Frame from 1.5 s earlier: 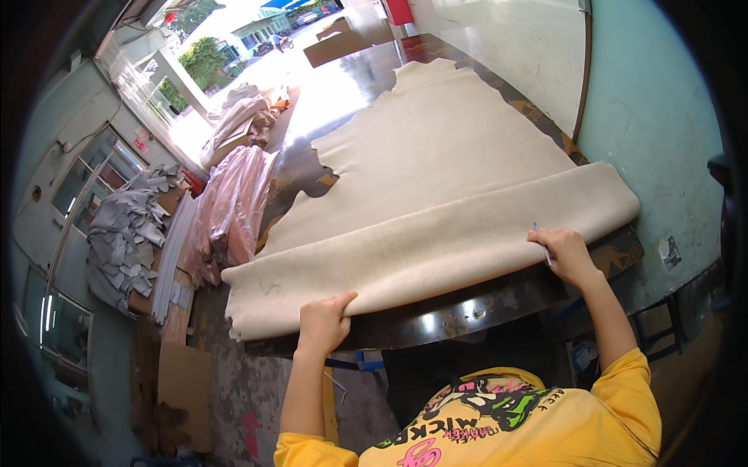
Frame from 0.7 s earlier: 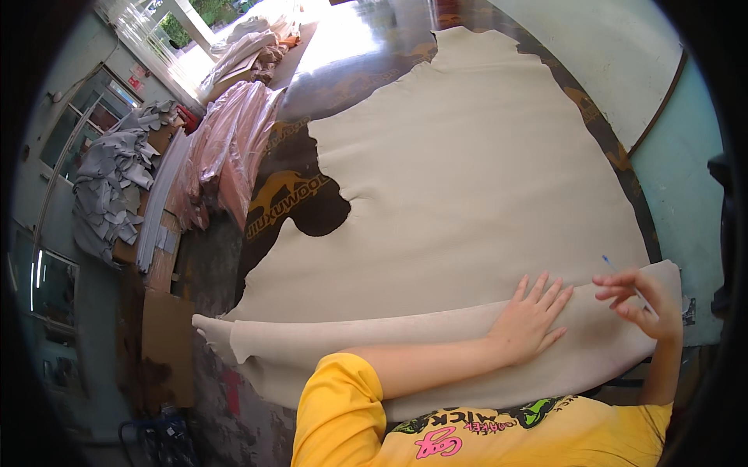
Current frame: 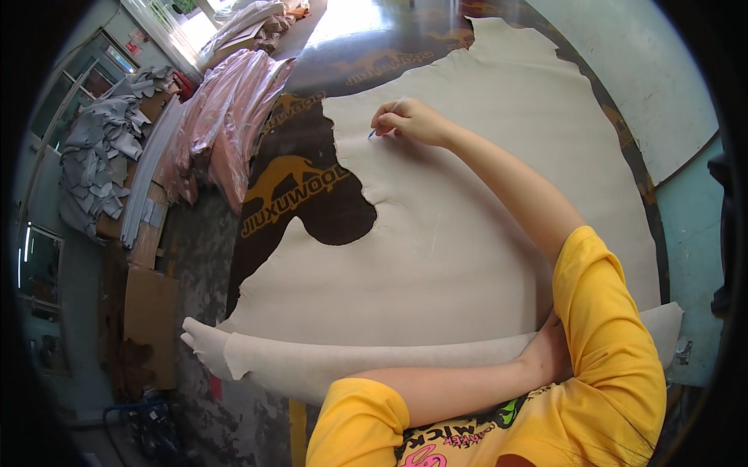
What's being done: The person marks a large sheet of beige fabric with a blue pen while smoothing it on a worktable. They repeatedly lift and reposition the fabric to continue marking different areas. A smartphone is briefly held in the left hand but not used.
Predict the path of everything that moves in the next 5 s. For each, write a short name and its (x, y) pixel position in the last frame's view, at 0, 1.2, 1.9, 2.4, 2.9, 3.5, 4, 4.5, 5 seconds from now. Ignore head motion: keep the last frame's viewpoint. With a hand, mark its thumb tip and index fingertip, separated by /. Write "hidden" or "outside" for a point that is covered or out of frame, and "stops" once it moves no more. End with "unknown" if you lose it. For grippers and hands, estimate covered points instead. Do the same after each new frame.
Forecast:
blue pen: (381, 126) (444, 172) (452, 181) (430, 113) (398, 106) (379, 124) (401, 102) (465, 74) (470, 75)
left hand: (588, 357)/(602, 322) (571, 369)/(588, 322) (574, 369)/(588, 321) (573, 363)/(591, 328) (583, 357)/(598, 321) (580, 358)/(594, 322) (580, 359)/(594, 323) (572, 361)/(589, 333) (572, 360)/(587, 331)
right hand: (383, 119)/(375, 130) (444, 161)/(439, 176) (452, 167)/(447, 181) (423, 113)/(415, 125) (388, 101)/(388, 106) (380, 111)/(379, 114) (396, 98)/(395, 102) (457, 73)/(458, 75) (465, 77)/(464, 78)

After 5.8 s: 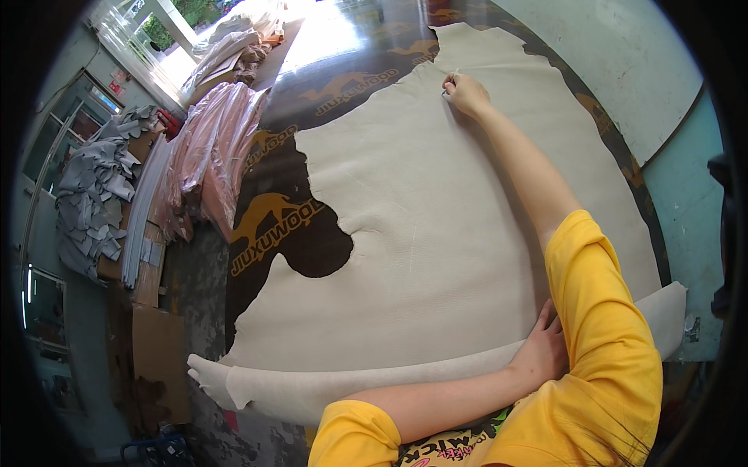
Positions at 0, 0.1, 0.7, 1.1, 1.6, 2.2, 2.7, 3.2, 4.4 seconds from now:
blue pen: (449, 85) (439, 84) (408, 113) (408, 112) (397, 116) (383, 125) (395, 133) (610, 163) (593, 181)
left hand: (571, 361)/(584, 329) (570, 360)/(582, 330) (576, 363)/(586, 327) (577, 363)/(585, 326) (578, 362)/(587, 322) (580, 353)/(584, 313) (575, 367)/(574, 320) (574, 367)/(582, 317) (569, 375)/(579, 324)
right hand: (440, 85)/(438, 87) (429, 85)/(426, 89) (401, 116)/(400, 120) (401, 115)/(399, 119) (385, 122)/(382, 127) (380, 126)/(378, 130) (389, 127)/(391, 131) (603, 158)/(594, 160) (591, 175)/(584, 187)

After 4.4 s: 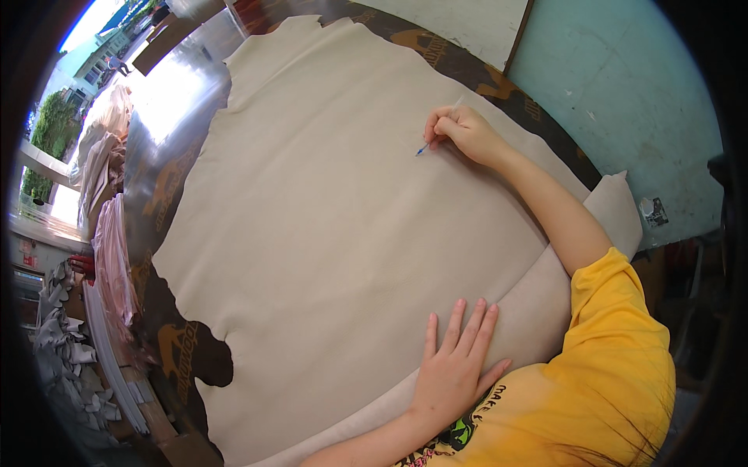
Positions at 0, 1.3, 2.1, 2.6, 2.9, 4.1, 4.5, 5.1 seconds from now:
blue pen: (439, 130) (420, 122) (475, 87) (451, 117) (444, 120) (445, 120) (443, 118) (474, 96)
right hand: (434, 125)/(431, 143) (425, 119)/(419, 129) (470, 86)/(466, 93) (441, 122)/(442, 127) (442, 126)/(442, 131) (439, 130)/(440, 136) (439, 124)/(440, 130) (453, 101)/(453, 106)

